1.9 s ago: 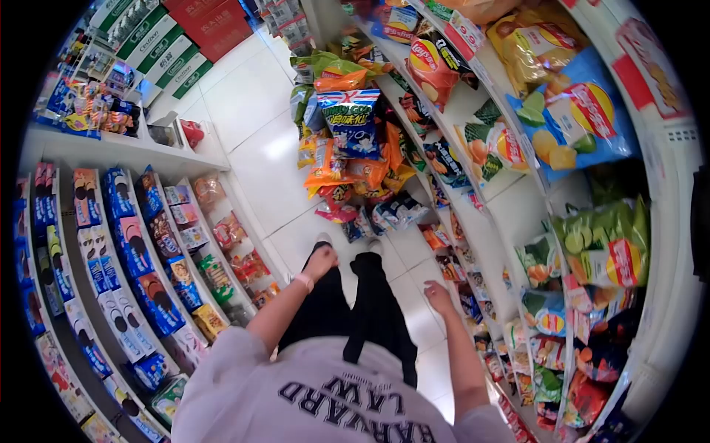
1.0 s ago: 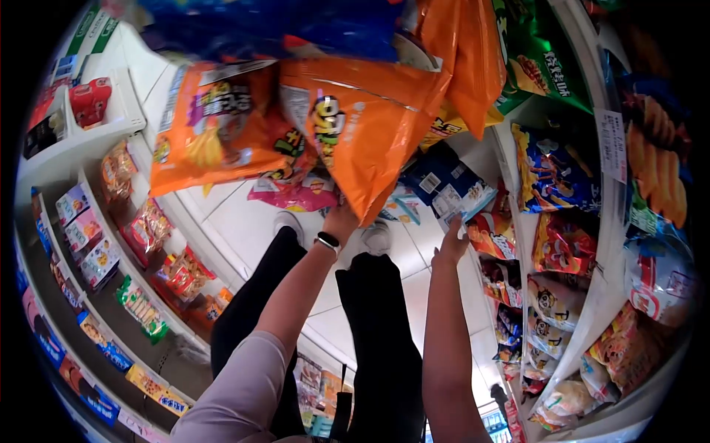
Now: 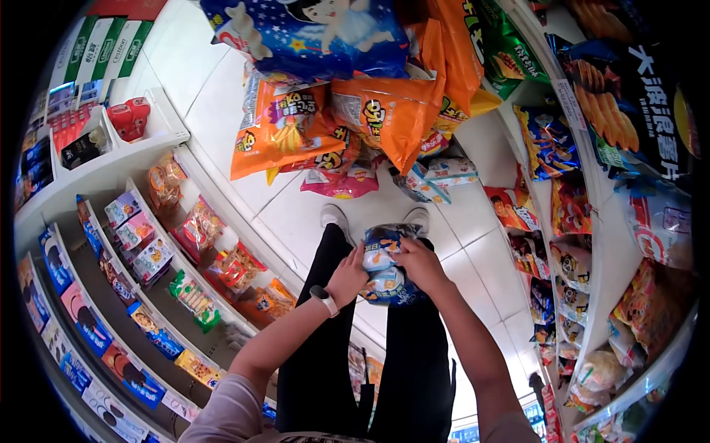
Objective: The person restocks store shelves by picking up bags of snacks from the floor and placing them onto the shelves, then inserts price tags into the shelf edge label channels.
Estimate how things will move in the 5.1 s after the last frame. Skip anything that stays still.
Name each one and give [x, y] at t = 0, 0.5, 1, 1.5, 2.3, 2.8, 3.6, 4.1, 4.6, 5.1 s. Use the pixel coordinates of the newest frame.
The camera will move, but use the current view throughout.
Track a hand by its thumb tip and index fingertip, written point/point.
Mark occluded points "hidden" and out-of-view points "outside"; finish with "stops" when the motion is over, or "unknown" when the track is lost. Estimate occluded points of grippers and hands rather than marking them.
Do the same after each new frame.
blue and white Oishi snack bag: [384, 246] [370, 237] [375, 224] [373, 246] hidden hidden hidden hidden hidden hidden
blue and white Oishi snack bag: [393, 286] [392, 275] [395, 262] [396, 296] hidden hidden outside hidden outside outside
pair of blue and white Oishi snack bags: [436, 177] [436, 177] [441, 194] [445, 211] outside outside hidden hidden hidden hidden
left hand: [366, 288]/[360, 275] [370, 276]/[358, 277] [372, 269]/[361, 269] [368, 297]/[350, 295] unknown
right hand: [397, 263]/[397, 259] [455, 190]/[462, 200] [434, 165]/[428, 176] [456, 219]/[449, 227] outside outside unknown

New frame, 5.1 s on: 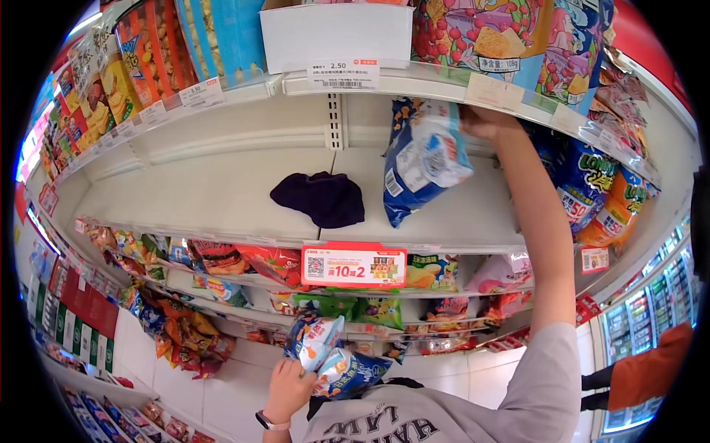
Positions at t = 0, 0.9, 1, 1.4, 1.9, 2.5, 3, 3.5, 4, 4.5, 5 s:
blue and white Oishi snack bag: [314, 339] [306, 337] [299, 330] [360, 347] [459, 165] [504, 180] [484, 193] [468, 161] [484, 179] stops
blue and white Oishi snack bag: [351, 373] [344, 393] [340, 403] [332, 436] [351, 372] [357, 342] [372, 384] [357, 376] [396, 330] [489, 186] [447, 188]
pair of blue and white Oishi snack bags: [424, 155] [435, 144] [464, 156] stops
left hand: [319, 383]/[310, 381] [301, 394]/[285, 388] [287, 399]/[266, 383] [287, 425]/[290, 388] [302, 392]/[270, 359] [271, 355]/[257, 313] [321, 403]/[292, 364] [309, 389]/[284, 354] [351, 336]/[323, 292] [495, 171]/[508, 142] [444, 189]/[467, 147]
right hand: [452, 79]/[443, 80] [475, 104]/[496, 102] [441, 145]/[465, 115] [393, 370]/[372, 281] [473, 183]/[480, 153] [494, 212]/[527, 186] [492, 189]/[506, 135] [455, 167]/[517, 142] [501, 321]/[491, 196] [472, 217]/[498, 171] [446, 229]/[471, 181]

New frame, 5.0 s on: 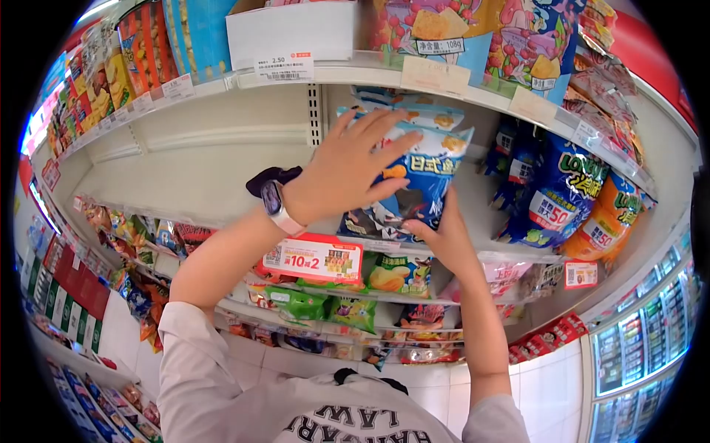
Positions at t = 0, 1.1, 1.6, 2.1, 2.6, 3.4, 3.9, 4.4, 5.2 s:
dark blue Lonely God snack bag: hidden [133, 295] [133, 295] [133, 295] [133, 295] [131, 293] [110, 295] [108, 328] outside
left hand: [395, 182]/[419, 138] [328, 377]/[332, 314] [222, 396]/[209, 371] [116, 403]/[108, 393] [102, 373]/[102, 369] [88, 326]/[88, 326] [86, 314]/[78, 303] [103, 348]/[102, 313] outside/[250, 423]
right hand: [403, 226]/[437, 179] [309, 377]/[317, 338] [197, 369]/[191, 366] [136, 411]/[131, 401] [126, 315]/[130, 309] [129, 278]/[131, 277] [113, 272]/[116, 276] [99, 320]/[103, 320] outside

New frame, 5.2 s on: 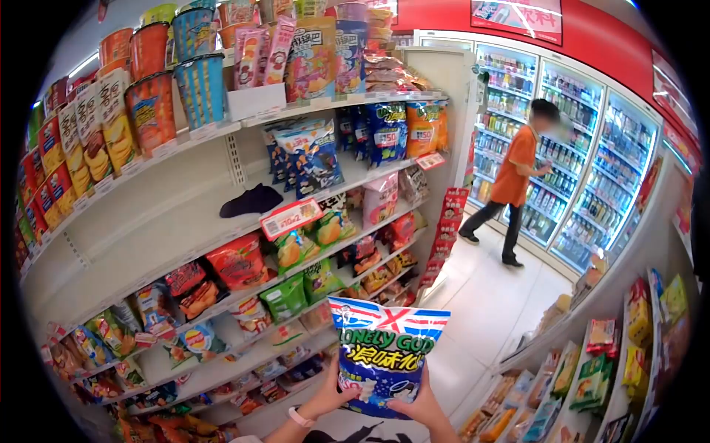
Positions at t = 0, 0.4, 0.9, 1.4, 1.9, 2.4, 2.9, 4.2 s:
dark blue Lonely God snack bag: [384, 357] [422, 232] [390, 155] [376, 134] [376, 132] [374, 129] [375, 126] [361, 129]
left hand: [358, 385]/[338, 346] [327, 292]/[314, 267] [285, 208]/[274, 194] [328, 182]/[330, 153] [324, 189]/[331, 157] [369, 189]/[365, 182] [366, 177]/[369, 170] [319, 182]/[303, 164]
right hand: [385, 405]/[418, 355] [406, 271]/[438, 252] [393, 180]/[413, 155] [383, 159]/[396, 131] [383, 152]/[395, 124] [381, 147]/[394, 120] [385, 146]/[398, 118] [354, 144]/[381, 122]

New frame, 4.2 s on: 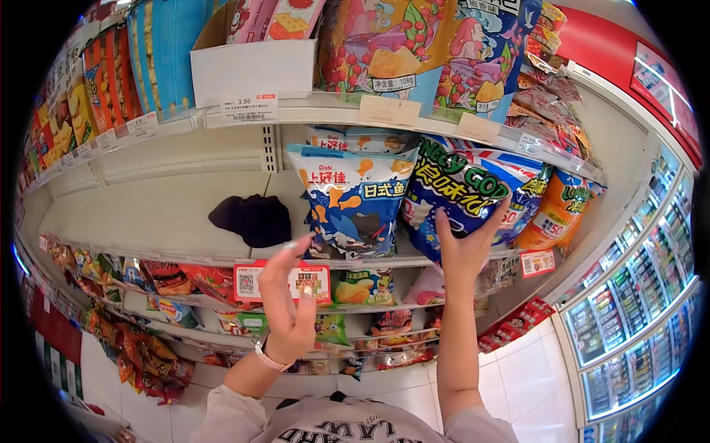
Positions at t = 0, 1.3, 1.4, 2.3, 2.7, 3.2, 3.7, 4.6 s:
blue and white Oishi snack bag: [353, 202] [353, 202] [353, 202] [353, 202] [353, 202] [357, 198] [381, 202] [388, 197]
dark blue Lonely God snack bag: [464, 197] [476, 198] [480, 198] [440, 178] [454, 183] stops
left hand: [311, 293]/[290, 247] [425, 160]/[448, 120] [431, 160]/[449, 121] [259, 212]/[246, 171] [278, 156]/[287, 159] [312, 138]/[335, 141] [326, 144]/[348, 142] [282, 201]/[283, 185]
right hand: [438, 214]/[507, 195] [447, 228]/[507, 206] [447, 229]/[509, 207] [423, 181]/[472, 172] [398, 239]/[458, 214] [319, 246]/[326, 212] [345, 243]/[357, 211] [376, 319]/[399, 287]

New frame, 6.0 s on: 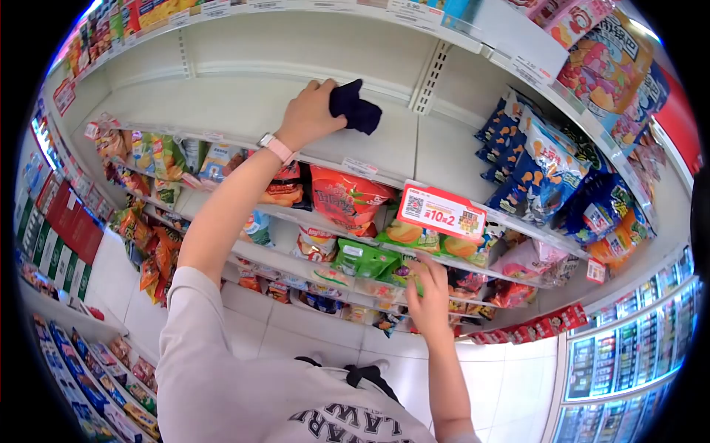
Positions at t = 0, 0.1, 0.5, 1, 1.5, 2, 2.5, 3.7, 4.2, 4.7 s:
dark cloth: [354, 107] [350, 116] [350, 126] [350, 132] [337, 129] [337, 129] [337, 129] hidden hidden hidden
red and white promotional price tag: [442, 214] [443, 212] [450, 197] [440, 212] [440, 212] [440, 212] [440, 212] hidden hidden hidden
left hand: [341, 118]/[334, 91] [337, 126]/[332, 99] [337, 137]/[333, 109] [338, 147]/[334, 114] [313, 287]/[308, 270] [288, 378]/[284, 374] [179, 372]/[180, 371] [91, 291]/[98, 292] [108, 293]/[111, 296] [143, 294]/[142, 293]
right hand: [412, 281]/[412, 262] [418, 263]/[420, 237] [450, 221]/[473, 186] [384, 297]/[387, 279] [351, 360]/[343, 344] [304, 344]/[292, 330] [218, 376]/[209, 363] [123, 274]/[122, 268] [123, 273]/[126, 269] [124, 227]/[119, 214]

